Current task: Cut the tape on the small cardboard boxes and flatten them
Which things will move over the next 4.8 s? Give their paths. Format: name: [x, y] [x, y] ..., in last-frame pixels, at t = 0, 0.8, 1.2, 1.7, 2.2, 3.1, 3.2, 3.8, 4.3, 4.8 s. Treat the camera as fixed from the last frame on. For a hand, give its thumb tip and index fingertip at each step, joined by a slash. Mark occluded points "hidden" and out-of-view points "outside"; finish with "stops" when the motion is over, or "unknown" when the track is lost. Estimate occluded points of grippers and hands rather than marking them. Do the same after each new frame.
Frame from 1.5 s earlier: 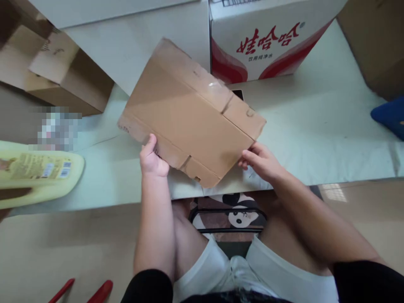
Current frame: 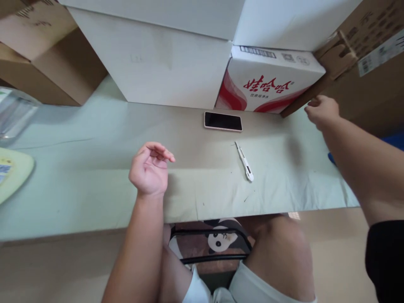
flattened brown cardboard box: [321, 76] [320, 82] [307, 104] stops
small cardboard box with torn flaps: [54, 52] [54, 52] [54, 52] [54, 52] [54, 52] [60, 67] [60, 67] [70, 80] [205, 171] [205, 159]
left hand: [148, 148]/[160, 151] [150, 150]/[163, 149] [150, 150]/[160, 150] [100, 156]/[118, 153] [43, 173]/[73, 162] [70, 161]/[97, 161] [69, 159]/[96, 160] [38, 180]/[53, 180] [47, 170]/[82, 155] [153, 163]/[180, 146]
right hand: [305, 110]/[309, 100] [311, 108]/[315, 101] [314, 116]/[312, 113] [252, 145]/[245, 146] [84, 104]/[55, 77] [89, 106]/[49, 67] [79, 107]/[39, 66] [87, 118]/[71, 85] [221, 175]/[216, 154] [245, 167]/[240, 148]

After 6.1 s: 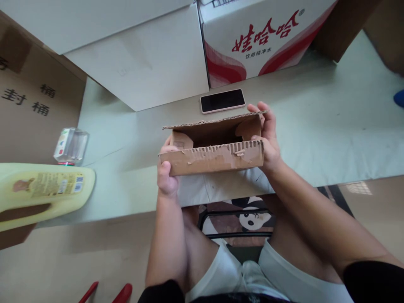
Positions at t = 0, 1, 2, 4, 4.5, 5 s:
small cardboard box with torn flaps: [213, 147] [215, 148] [206, 145] [186, 126] [197, 126] [214, 119]
left hand: [163, 160]/[174, 155] [169, 159]/[180, 148] unknown
right hand: [250, 138]/[251, 108] [251, 140]/[247, 140] [234, 156]/[223, 131] [227, 173]/[230, 161] [228, 169]/[228, 163] [231, 165]/[224, 151]

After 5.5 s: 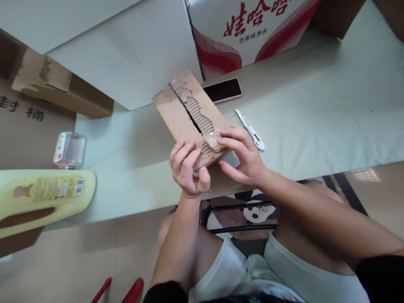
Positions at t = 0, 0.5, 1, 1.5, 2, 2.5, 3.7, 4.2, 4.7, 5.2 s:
small cardboard box with torn flaps: [191, 120] [191, 120] [191, 119] [189, 122] [184, 125] [192, 119] [196, 120] [187, 123] [172, 125] [174, 125]
white utility knife: [251, 130] [251, 130] [251, 130] [248, 126] [249, 114] hidden [269, 177] [288, 146] [243, 136] [239, 138]
left hand: [201, 167]/[202, 151] [202, 168]/[196, 155] [202, 166]/[207, 153] [196, 166]/[197, 152] [195, 165]/[194, 153] [210, 163]/[208, 150] [208, 163]/[205, 150] [191, 165]/[189, 154] [139, 169]/[139, 162] [130, 159]/[119, 152]
right hand: [221, 161]/[213, 143] [223, 158]/[209, 149] [225, 159]/[210, 149] [250, 138]/[250, 121] [247, 135]/[247, 120] unknown

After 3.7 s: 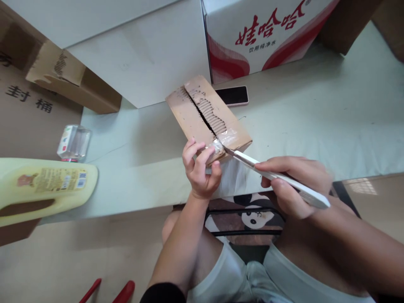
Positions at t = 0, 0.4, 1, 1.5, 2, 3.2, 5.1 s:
small cardboard box with torn flaps: [207, 120] [198, 122] [179, 125] [179, 125] [197, 124] [221, 121] [210, 149]
white utility knife: [278, 177] [298, 148] [249, 139] [244, 141] [244, 139] hidden hidden
left hand: [216, 162]/[214, 149] [199, 163]/[198, 152] [148, 164]/[149, 156] [137, 155]/[127, 147] [167, 149]/[162, 149] [183, 150]/[181, 144] [162, 145]/[176, 148]
right hand: [269, 176]/[253, 174] [284, 174]/[287, 154] [244, 145]/[238, 135] [239, 146]/[234, 139] [236, 151]/[237, 139] [233, 158]/[240, 131] [272, 137]/[249, 135]

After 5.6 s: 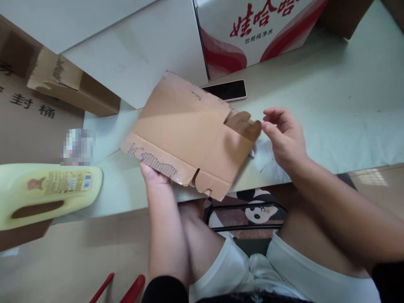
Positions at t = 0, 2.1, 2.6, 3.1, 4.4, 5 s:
small cardboard box with torn flaps: [189, 135] outside outside outside stops
small taped cardboard box: [74, 86] [74, 86] [74, 86] [74, 86] [43, 119] [192, 158]
left hand: [140, 141]/[159, 134] [150, 144]/[159, 144] [142, 146]/[153, 144] [138, 148]/[149, 147] [114, 173]/[117, 175] [106, 166]/[110, 155]
right hand: [259, 123]/[262, 114] outside unknown

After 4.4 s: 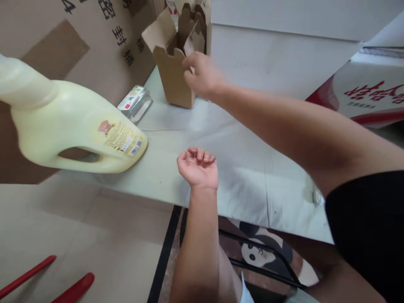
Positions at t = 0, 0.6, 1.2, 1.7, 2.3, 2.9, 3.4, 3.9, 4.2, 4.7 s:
small taped cardboard box: [175, 66] [309, 179] [350, 175] [376, 183] [379, 186] [319, 176] [346, 120] [358, 140] [364, 159] [353, 161]
white utility knife: [368, 175] [368, 175] [368, 175] [368, 175] [368, 175] [368, 175] [368, 175] [368, 175] [368, 175] [347, 176]
left hand: [186, 151]/[194, 155] [203, 142]/[212, 133] [264, 145]/[263, 147] [275, 145]/[272, 141] [275, 147]/[286, 143] [222, 136]/[229, 132] [257, 138]/[255, 144] [271, 149]/[265, 159] [287, 191]/[277, 192] [313, 164]/[300, 145]
right hand: [189, 62]/[188, 76] outside [351, 191]/[357, 165] [383, 223]/[377, 197] [379, 233]/[368, 203] [359, 212]/[337, 180] [326, 208]/[322, 173] [344, 200]/[344, 168] [379, 207]/[357, 179] [342, 206]/[342, 188]

